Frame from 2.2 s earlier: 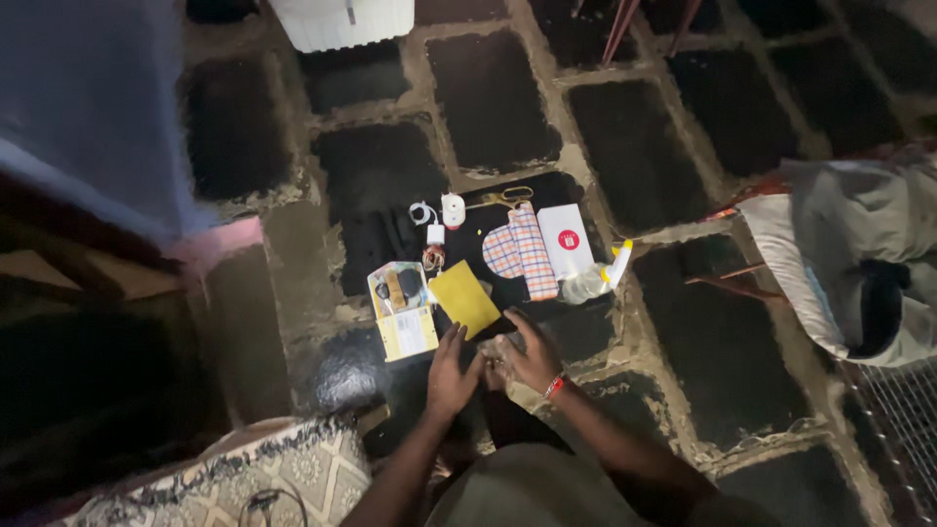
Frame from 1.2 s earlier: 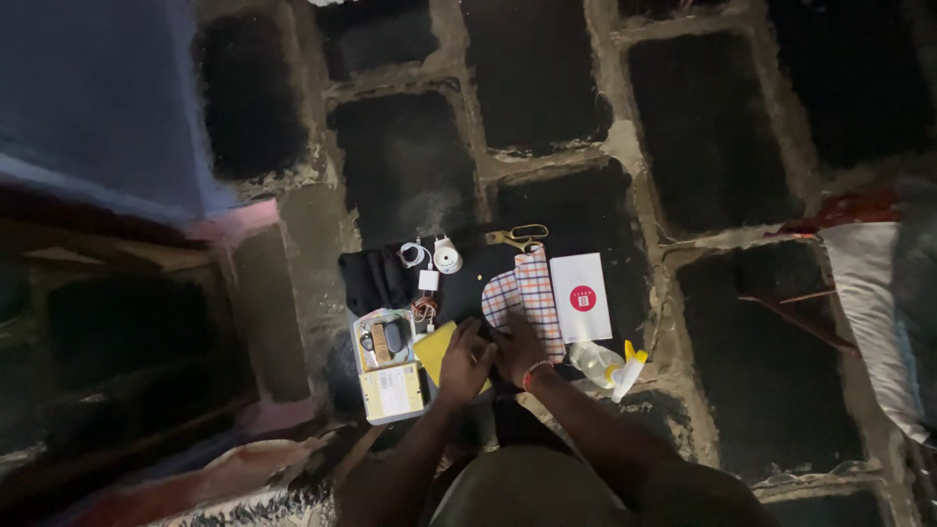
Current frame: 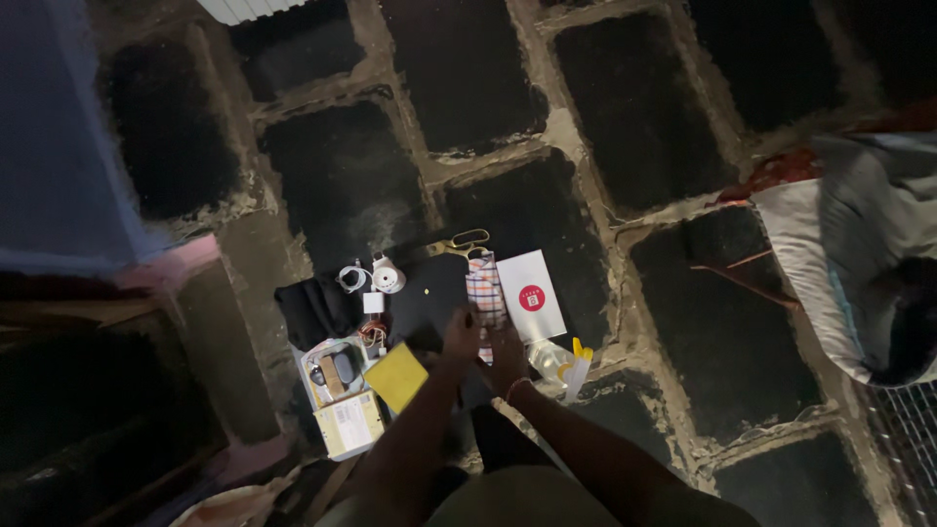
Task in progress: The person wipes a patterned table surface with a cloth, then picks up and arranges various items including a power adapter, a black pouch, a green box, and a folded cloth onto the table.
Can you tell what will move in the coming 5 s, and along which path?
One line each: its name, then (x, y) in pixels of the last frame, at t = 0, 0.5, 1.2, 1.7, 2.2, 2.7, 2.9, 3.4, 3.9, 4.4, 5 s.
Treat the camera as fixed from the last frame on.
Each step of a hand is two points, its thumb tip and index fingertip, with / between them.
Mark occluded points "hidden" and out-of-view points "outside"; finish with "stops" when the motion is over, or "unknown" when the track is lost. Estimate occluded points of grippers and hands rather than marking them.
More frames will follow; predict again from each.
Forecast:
folded plaid cloth: (486, 305) (487, 309) (349, 420) outside outside outside outside outside outside outside outside
left hand: (483, 311)/(475, 302) (485, 316)/(488, 318) (347, 438)/(295, 421) outside outside outside outside outside outside outside outside
right hand: (474, 356)/(488, 323) (486, 342)/(489, 324) (367, 383)/(355, 378) outside outside outside outside outside outside outside outside

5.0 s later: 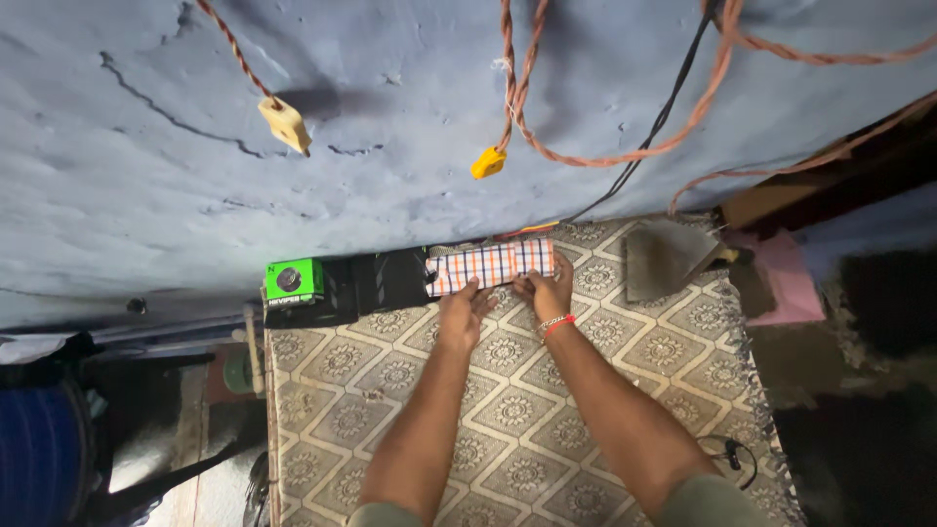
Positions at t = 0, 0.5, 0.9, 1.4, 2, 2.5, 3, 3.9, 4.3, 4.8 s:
folded plaid cloth: (490, 266) (479, 245) (460, 248) (460, 248) (460, 248) (460, 248) hidden hidden hidden hidden
left hand: (472, 280)/(472, 274) (463, 263)/(459, 260) (470, 290)/(468, 284) (528, 390)/(523, 378) (610, 483)/(609, 469) outside outside outside outside outside
right hand: (531, 271)/(551, 252) (517, 254)/(533, 231) (514, 277)/(533, 252) (535, 385)/(544, 352) (621, 499)/(638, 472) outside outside outside outside outside

